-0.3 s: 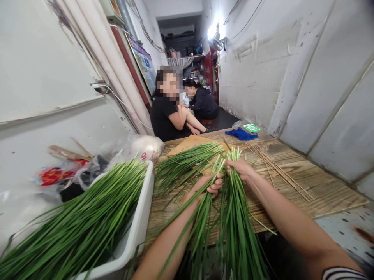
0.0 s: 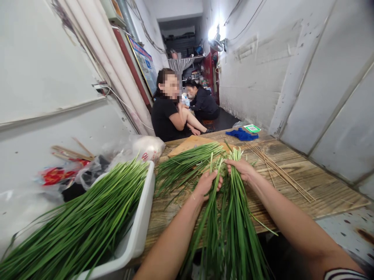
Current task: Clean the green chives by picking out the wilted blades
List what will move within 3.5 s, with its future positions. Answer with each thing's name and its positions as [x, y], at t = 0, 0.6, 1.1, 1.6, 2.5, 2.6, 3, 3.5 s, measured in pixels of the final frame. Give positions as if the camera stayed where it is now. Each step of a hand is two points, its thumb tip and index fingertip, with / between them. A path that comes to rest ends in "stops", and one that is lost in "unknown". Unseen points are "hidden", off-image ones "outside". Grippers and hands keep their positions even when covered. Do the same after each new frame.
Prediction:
left hand: [219, 168]/[219, 177] [221, 170]/[222, 172] [219, 168]/[216, 172] [220, 170]/[217, 173] [216, 167]/[218, 169] [216, 166]/[216, 170] [220, 169]/[218, 172] [223, 171]/[223, 177]

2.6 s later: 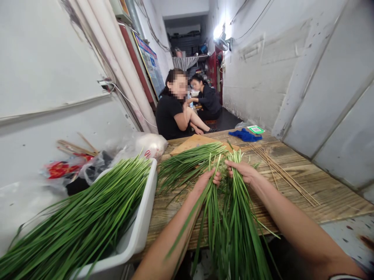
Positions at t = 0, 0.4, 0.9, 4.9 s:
thin bunch of green chives: [211, 205] [215, 207] [216, 206] [213, 189]
left hand: [218, 166]/[219, 170] [223, 169]/[221, 172] [226, 171]/[225, 177] [206, 158]/[214, 163]
right hand: [223, 162]/[229, 165] [223, 164]/[226, 166] [223, 163]/[229, 166] [203, 141]/[206, 142]

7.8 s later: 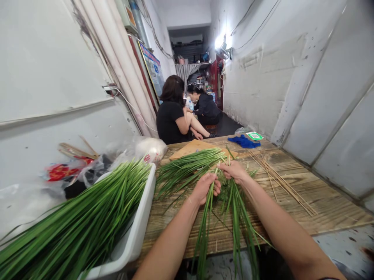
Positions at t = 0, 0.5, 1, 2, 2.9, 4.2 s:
right hand: [215, 165]/[225, 169] [217, 165]/[224, 169] [217, 164]/[223, 167] [211, 171]/[217, 176] [214, 169]/[218, 173] [215, 166]/[222, 172]

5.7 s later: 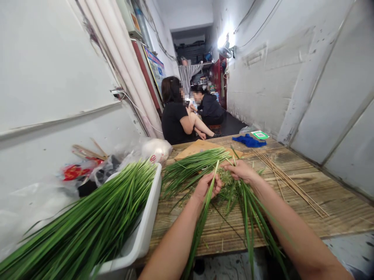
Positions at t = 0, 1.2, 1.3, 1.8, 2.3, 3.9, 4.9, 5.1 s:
thin bunch of green chives: [205, 212] [231, 196] [234, 193] [238, 197] [133, 170] hidden hidden hidden
left hand: [215, 171]/[217, 178] [222, 173]/[222, 175] [223, 174]/[223, 169] [257, 162]/[252, 165] [169, 149]/[170, 152] [216, 165]/[210, 149] unknown
right hand: [222, 166]/[222, 166] [240, 143]/[238, 148] [244, 139]/[242, 145] [248, 128]/[243, 137] unknown

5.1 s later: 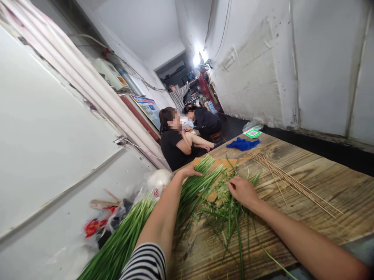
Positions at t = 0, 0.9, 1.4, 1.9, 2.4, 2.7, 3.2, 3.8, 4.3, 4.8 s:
bunch of green chives with pale stems: [190, 183] [184, 179] [184, 164] [181, 158] [187, 237] [223, 233] [223, 236] [220, 238] [218, 240] [222, 238]
left hand: [203, 176]/[203, 170] [200, 166]/[197, 166] [192, 148]/[190, 151] [189, 139]/[187, 145] [209, 174]/[208, 181] [225, 196]/[230, 198] [225, 195]/[232, 194] [223, 192]/[227, 194] [225, 194]/[225, 199] [223, 190]/[229, 195]
right hand: [229, 182]/[230, 187] [228, 184]/[230, 189] [228, 184]/[229, 189] [216, 181]/[214, 178] [212, 164]/[203, 176] [214, 190]/[218, 191] [218, 186]/[224, 188] [221, 182]/[224, 182] [225, 172]/[232, 174] [223, 176]/[229, 179]

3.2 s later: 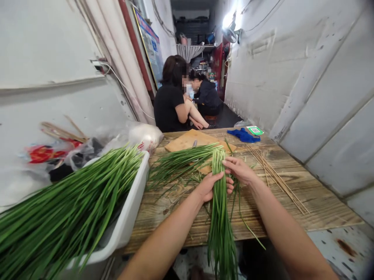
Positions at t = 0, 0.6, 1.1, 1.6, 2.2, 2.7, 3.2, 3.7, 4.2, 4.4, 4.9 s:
bunch of green chives with pale stems: [220, 206] [216, 206] [216, 207] [216, 205] [215, 205] [215, 205] [215, 205] [215, 206] [213, 206] stops
right hand: [222, 163]/[224, 167] [224, 160]/[224, 162] [231, 153]/[233, 158] [227, 156]/[228, 161] [223, 161]/[231, 166] [226, 161]/[222, 162] [223, 167]/[226, 171] [223, 162]/[230, 167] [232, 151]/[236, 158] [229, 154]/[233, 161] [229, 154]/[232, 163]

